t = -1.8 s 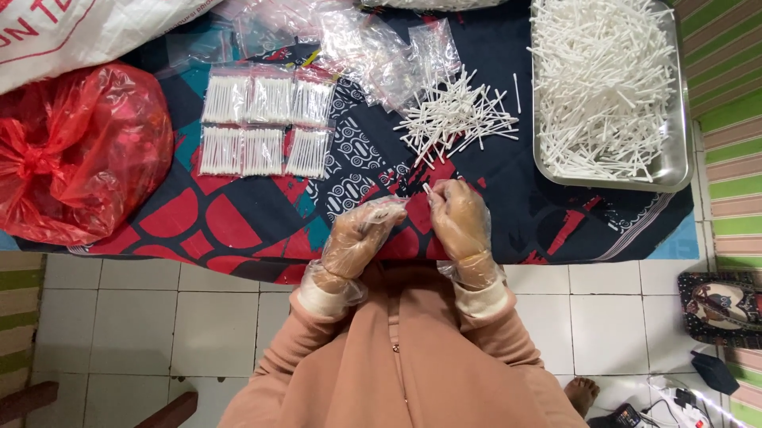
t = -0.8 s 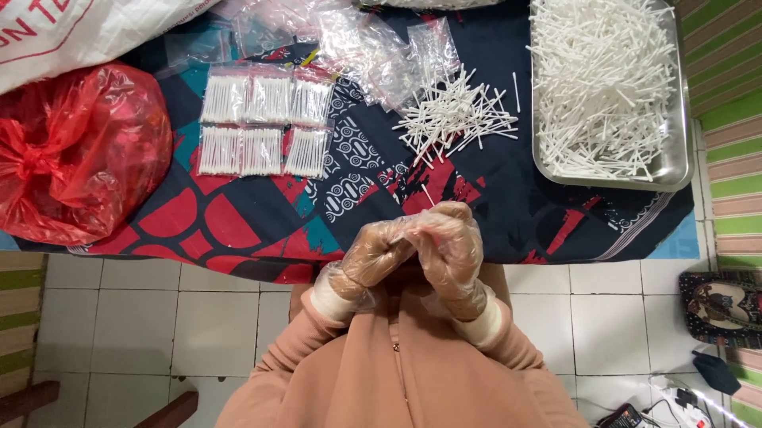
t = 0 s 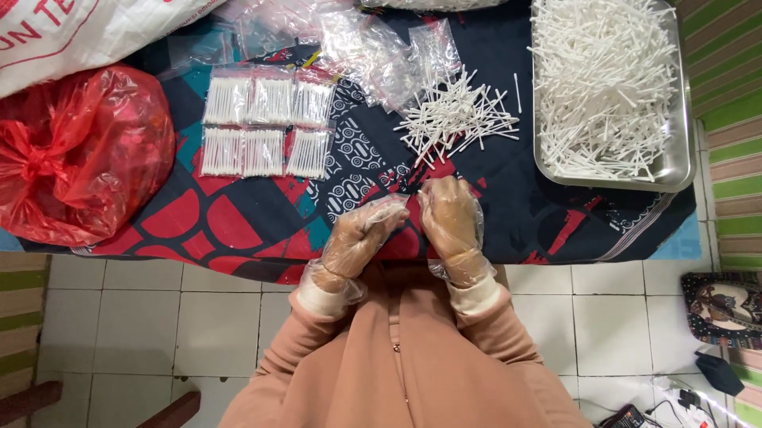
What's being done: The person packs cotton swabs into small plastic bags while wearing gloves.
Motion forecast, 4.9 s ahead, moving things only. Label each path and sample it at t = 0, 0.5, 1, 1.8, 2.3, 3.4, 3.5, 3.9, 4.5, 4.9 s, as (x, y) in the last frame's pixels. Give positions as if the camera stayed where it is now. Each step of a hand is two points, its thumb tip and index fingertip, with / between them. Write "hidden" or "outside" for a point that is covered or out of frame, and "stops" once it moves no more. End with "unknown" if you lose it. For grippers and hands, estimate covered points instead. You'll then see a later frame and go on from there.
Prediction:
small clear zip bag of cotton swabs: (391, 209) (415, 222) (422, 227) (410, 227) (410, 223) (412, 221) (412, 221) (413, 223) (417, 227) (418, 231)
white cotton swab: (427, 194) (433, 208) (441, 228) hidden hidden hidden hidden hidden hidden hidden
left hand: (391, 221)/(407, 210) (423, 228)/(439, 218) (439, 239)/(449, 229) (427, 233)/(425, 242) (426, 233)/(426, 240) (428, 229)/(434, 234) (429, 228)/(433, 233) (432, 235)/(438, 230) (419, 235)/(433, 228) (407, 223)/(412, 222)
right hand: (421, 198)/(427, 196) (474, 194)/(488, 189) (428, 229)/(441, 229) (412, 225)/(416, 217) (408, 228)/(412, 215) (415, 229)/(416, 221) (414, 229)/(415, 223) (420, 222)/(411, 203) (433, 218)/(429, 220) (442, 221)/(431, 226)

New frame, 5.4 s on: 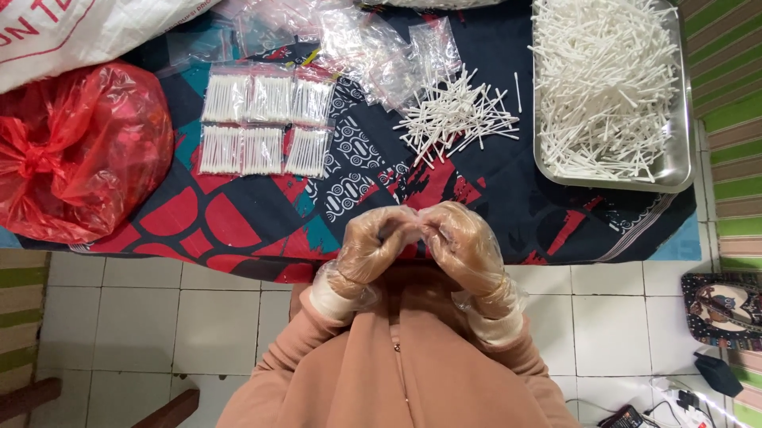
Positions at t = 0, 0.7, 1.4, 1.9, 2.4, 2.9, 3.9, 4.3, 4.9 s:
small clear zip bag of cotton swabs: (416, 227) (416, 221) (418, 227) (382, 199) (312, 87) (292, 68) (312, 78) stops
left hand: (418, 229)/(423, 224) (410, 216)/(412, 217) (428, 227)/(427, 232) (390, 189)/(394, 200) (305, 98)/(309, 98) (284, 74)/(274, 78) (394, 94)/(383, 87) (427, 121)/(415, 109) (411, 115)/(407, 111)
right hand: (425, 224)/(417, 230) (411, 225)/(404, 221) (413, 228)/(413, 220) (372, 195)/(370, 199) (304, 70)/(314, 86) (297, 66)/(310, 38) (452, 95)/(466, 73) (452, 123)/(460, 94) (466, 110)/(456, 103)

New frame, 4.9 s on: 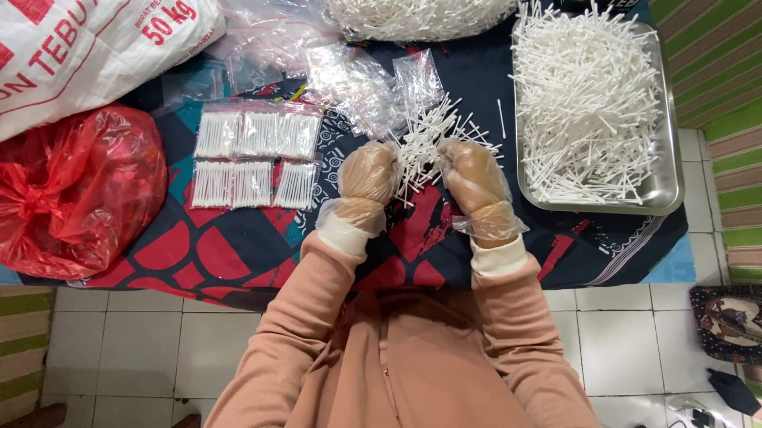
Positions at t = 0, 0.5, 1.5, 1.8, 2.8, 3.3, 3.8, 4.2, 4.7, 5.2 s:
white cotton swab: hidden (439, 177) (413, 237) (407, 243) stops
white cotton swab: hidden hidden hidden hidden (424, 222) (409, 244) stops
white cotton swab: hidden hidden hidden hidden hidden hidden hidden (418, 192) (419, 223) (411, 245)
left hand: (394, 165)/(390, 161) (426, 182)/(422, 165) (416, 240)/(408, 238) (399, 214)/(398, 204) (417, 241)/(414, 238) (406, 214)/(400, 209) (407, 192)/(402, 193) (406, 193)/(404, 193) (420, 237)/(410, 240) (396, 207)/(382, 204)
right hand: (446, 161)/(436, 154) (461, 185)/(457, 176) (413, 247)/(409, 238) (420, 221)/(418, 213) (434, 207)/(436, 202) (416, 207)/(411, 203) (416, 193)/(418, 194) (435, 191)/(430, 196) (421, 206)/(418, 205) (410, 213)/(408, 211)

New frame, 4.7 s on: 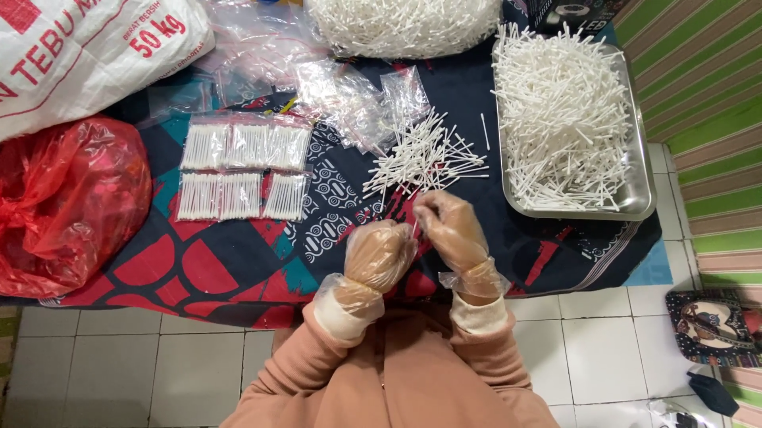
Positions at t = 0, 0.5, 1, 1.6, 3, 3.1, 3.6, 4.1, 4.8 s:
white cotton swab: (414, 228) (407, 250) (407, 250) (407, 250) (407, 250) (407, 250) (407, 250) (407, 250) hidden
white cotton swab: hidden hidden (399, 218) (410, 242) (410, 249) (410, 249) (410, 249) (410, 249) hidden
white cotton swab: hidden hidden hidden hidden (426, 192) (427, 198) (414, 223) (410, 247) hidden
left hand: (416, 242)/(405, 245) (390, 213)/(376, 210) (395, 223)/(385, 224) (413, 258)/(407, 256) (398, 194)/(392, 183) (408, 200)/(405, 188) (412, 210)/(408, 212) (404, 239)/(396, 242) (413, 222)/(407, 223)
right hand: (415, 211)/(413, 210) (404, 219)/(402, 216) (407, 207)/(405, 198) (409, 222)/(411, 218) (436, 208)/(436, 212) (442, 215)/(440, 217) (414, 235)/(416, 233) (418, 242)/(414, 239) (444, 205)/(456, 196)

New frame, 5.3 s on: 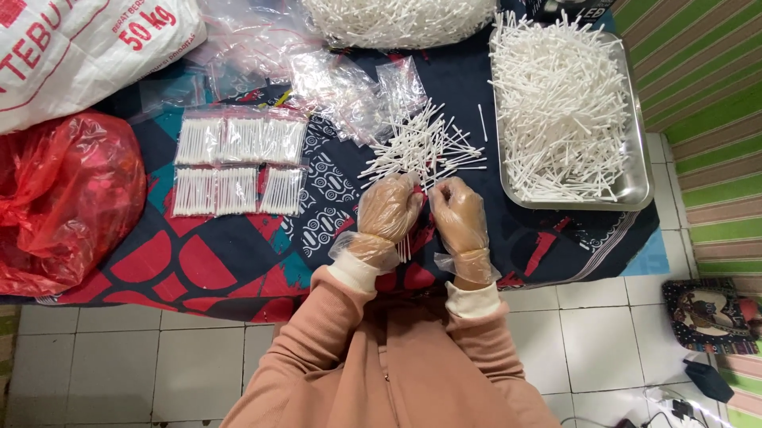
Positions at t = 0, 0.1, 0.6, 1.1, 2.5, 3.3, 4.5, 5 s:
white cotton swab: (429, 188) (429, 188) (416, 201) (420, 211) hidden hidden hidden hidden
white cotton swab: hidden hidden hidden hidden (423, 197) (403, 235) hidden hidden
left hand: (422, 196)/(416, 188) (423, 196)/(417, 187) (415, 187)/(413, 192) (417, 219)/(414, 222) (425, 197)/(425, 191) (396, 231)/(383, 240) (401, 178)/(396, 169) (417, 202)/(422, 199)
right hand: (433, 192)/(437, 195) (433, 192)/(436, 194) (418, 213)/(418, 202) (431, 201)/(434, 196) (424, 206)/(423, 205) (407, 227)/(409, 232) (437, 185)/(432, 187) (440, 200)/(442, 202)

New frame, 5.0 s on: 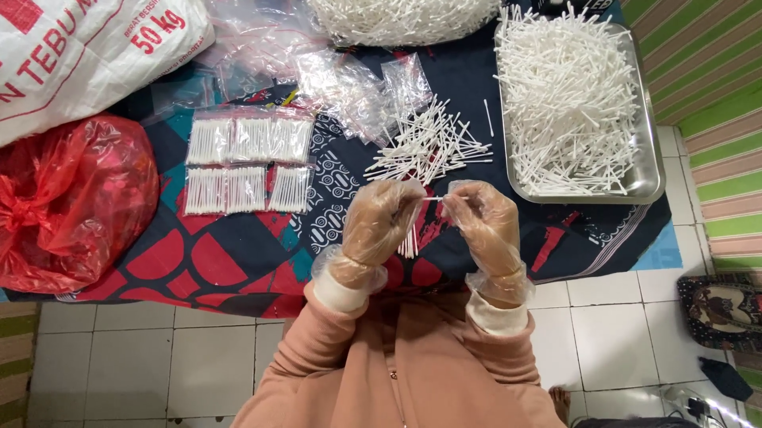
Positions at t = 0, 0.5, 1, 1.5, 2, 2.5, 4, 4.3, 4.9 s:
white cotton swab: (432, 199) (423, 219) hidden hidden hidden hidden hidden hidden hidden
left hand: (421, 200)/(426, 196) (422, 226)/(427, 226) (393, 192)/(382, 178) (392, 188)/(387, 181) (391, 188)/(386, 187) (402, 185)/(392, 176) (379, 201)/(372, 203) (397, 211)/(391, 216) (387, 207)/(392, 208)
right hand: (444, 197)/(446, 199) (427, 197)/(437, 200) (413, 202)/(419, 196) (411, 184)/(422, 185) (414, 184)/(414, 184) (409, 192)/(408, 197) (412, 201)/(410, 196) (409, 195)/(412, 185) (419, 201)/(424, 197)

